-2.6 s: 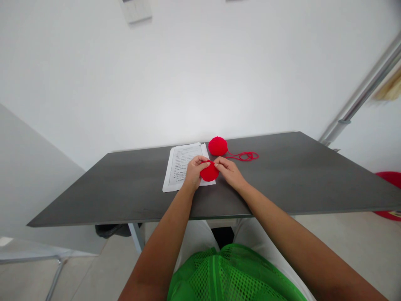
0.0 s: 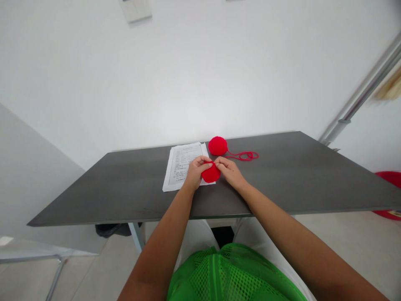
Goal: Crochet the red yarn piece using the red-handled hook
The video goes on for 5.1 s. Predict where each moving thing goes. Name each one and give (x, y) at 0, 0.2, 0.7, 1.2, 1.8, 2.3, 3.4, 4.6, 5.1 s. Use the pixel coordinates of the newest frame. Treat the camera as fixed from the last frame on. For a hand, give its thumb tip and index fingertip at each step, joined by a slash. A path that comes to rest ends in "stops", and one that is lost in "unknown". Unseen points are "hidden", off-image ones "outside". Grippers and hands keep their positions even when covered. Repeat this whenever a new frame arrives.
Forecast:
left hand: (212, 165)/(210, 162) (212, 165)/(209, 162) (214, 166)/(211, 161) (214, 162)/(211, 162) (214, 162)/(210, 162) (214, 162)/(211, 162) (217, 164)/(214, 163) (213, 157)/(207, 158) (214, 154)/(212, 154)
right hand: (217, 165)/(216, 169) (217, 165)/(216, 169) (217, 165)/(219, 170) (218, 166)/(217, 169) (218, 165)/(218, 168) (218, 165)/(219, 168) (219, 163)/(218, 168) (220, 160)/(218, 167) (223, 158)/(220, 163)

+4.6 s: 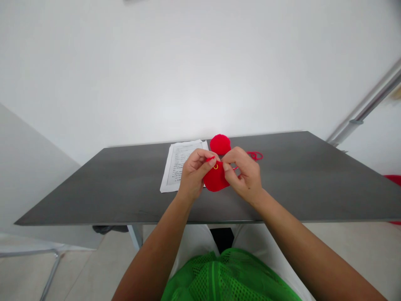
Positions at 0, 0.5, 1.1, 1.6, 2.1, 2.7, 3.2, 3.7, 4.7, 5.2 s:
red crocheted piece with yellow stitch marker: (216, 176) (219, 173) (219, 175) (224, 179) (225, 181) (221, 179) stops
left hand: (217, 160)/(210, 161) (219, 157)/(216, 157) (219, 156)/(216, 156) (225, 154)/(218, 155) (227, 164)/(219, 157) (222, 157)/(216, 161) (219, 160)/(217, 164) (219, 165)/(216, 167) (219, 162)/(216, 163) (216, 164)/(215, 165)
right hand: (225, 164)/(223, 172) (230, 162)/(226, 169) (228, 162)/(226, 170) (232, 160)/(233, 170) (232, 162)/(234, 174) (230, 164)/(227, 173) (231, 168)/(226, 176) (230, 169)/(225, 176) (232, 164)/(229, 170) (230, 165)/(228, 172)

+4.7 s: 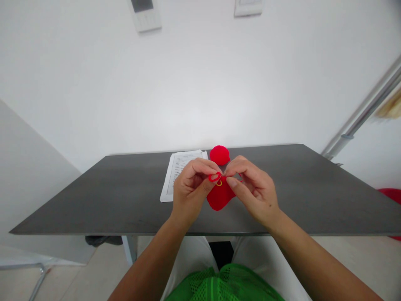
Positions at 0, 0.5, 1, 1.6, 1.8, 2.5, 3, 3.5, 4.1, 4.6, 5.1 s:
red crocheted piece with yellow stitch marker: (221, 193) (220, 194) (223, 192) (230, 184) (230, 184) (233, 188) (233, 188) (231, 189) stops
left hand: (218, 176)/(215, 177) (215, 178)/(214, 179) (216, 181)/(216, 181) (229, 169)/(225, 164) (230, 164)/(224, 165) (227, 163)/(223, 164) (229, 170)/(226, 165) (226, 166)/(221, 166) (226, 169)/(220, 167) stops
right hand: (230, 178)/(227, 184) (228, 179)/(226, 185) (230, 180)/(226, 184) (237, 169)/(232, 174) (238, 167)/(233, 172) (236, 164)/(234, 173) (236, 164)/(234, 174) (232, 165)/(230, 174) (230, 169)/(229, 174) stops

